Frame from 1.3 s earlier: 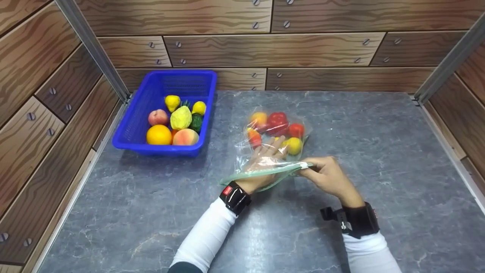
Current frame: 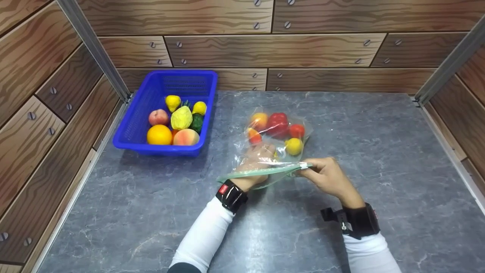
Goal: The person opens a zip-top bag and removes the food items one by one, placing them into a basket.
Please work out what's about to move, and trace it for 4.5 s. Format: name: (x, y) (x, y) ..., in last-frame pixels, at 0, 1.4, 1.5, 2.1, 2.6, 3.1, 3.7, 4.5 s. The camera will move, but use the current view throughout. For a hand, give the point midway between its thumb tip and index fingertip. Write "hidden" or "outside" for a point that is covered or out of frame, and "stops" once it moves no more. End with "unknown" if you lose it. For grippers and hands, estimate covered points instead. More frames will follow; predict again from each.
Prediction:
bumpy yellow pear: (272, 153) (266, 168) (266, 169) (270, 174) (267, 174) (263, 176) (260, 173) (235, 131)

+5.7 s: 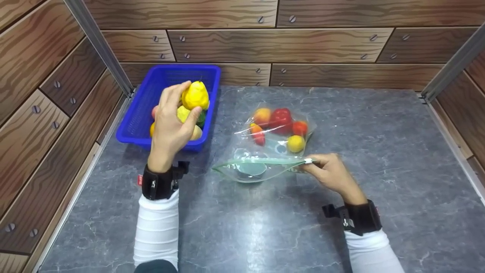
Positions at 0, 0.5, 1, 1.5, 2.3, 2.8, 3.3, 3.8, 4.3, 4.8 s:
bumpy yellow pear: (196, 96) (194, 74) (203, 77) (202, 99) hidden hidden (199, 107) stops
left hand: (205, 100) (204, 80) (212, 84) (209, 104) (217, 96) (236, 113) (280, 174) (276, 179) (276, 175) (291, 159)

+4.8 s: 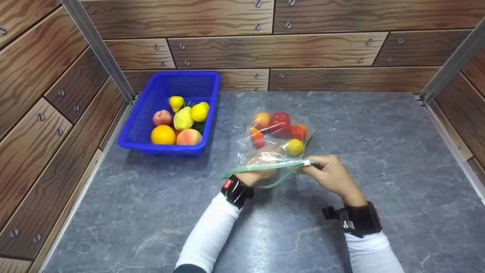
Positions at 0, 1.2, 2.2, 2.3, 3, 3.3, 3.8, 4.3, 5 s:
clear zip-top bag with green seal: (273, 148) (274, 144) (259, 145) stops
round yellow lemon: (294, 147) hidden hidden (263, 156) (261, 164) (257, 169) (250, 164) (235, 146) (188, 97)
left hand: (290, 162) (293, 151) unknown
right hand: (304, 170) (306, 169) (305, 163) stops

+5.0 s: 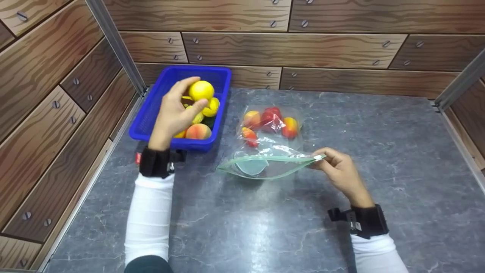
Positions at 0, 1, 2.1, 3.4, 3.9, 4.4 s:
round yellow lemon: (202, 91) (180, 109) (177, 115) stops
left hand: (211, 96) (189, 111) (218, 110) (283, 183) (271, 175) unknown

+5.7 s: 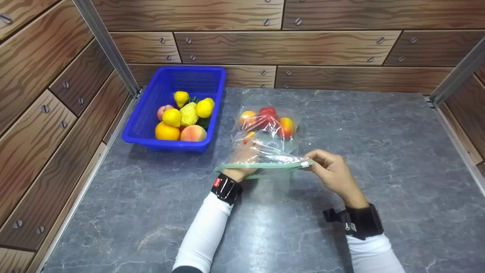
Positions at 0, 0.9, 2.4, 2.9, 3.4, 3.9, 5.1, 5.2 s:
elongated red-orange fruit with yellow tip: (249, 139) hidden (259, 173) (253, 161) (218, 125) (193, 124) (197, 132) (197, 132)
left hand: (267, 154) (265, 166) (273, 178) (261, 165) (226, 131) (203, 127) (231, 140) (243, 148)

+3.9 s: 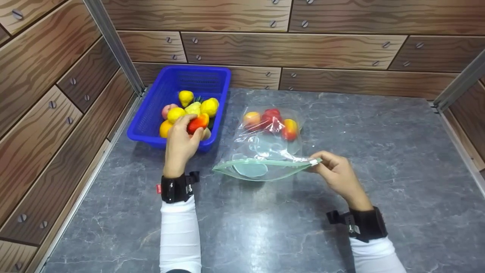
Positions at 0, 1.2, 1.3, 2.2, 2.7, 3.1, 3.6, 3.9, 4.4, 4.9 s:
clear zip-top bag with green seal: (267, 146) (267, 146) (268, 146) (267, 146) (267, 146) (268, 145) (269, 143) (271, 141) (273, 138) (275, 137)
left hand: (208, 126) (236, 139) (248, 148) (287, 184) (274, 179) (276, 171) (291, 148) (293, 143) (293, 137) (293, 133)

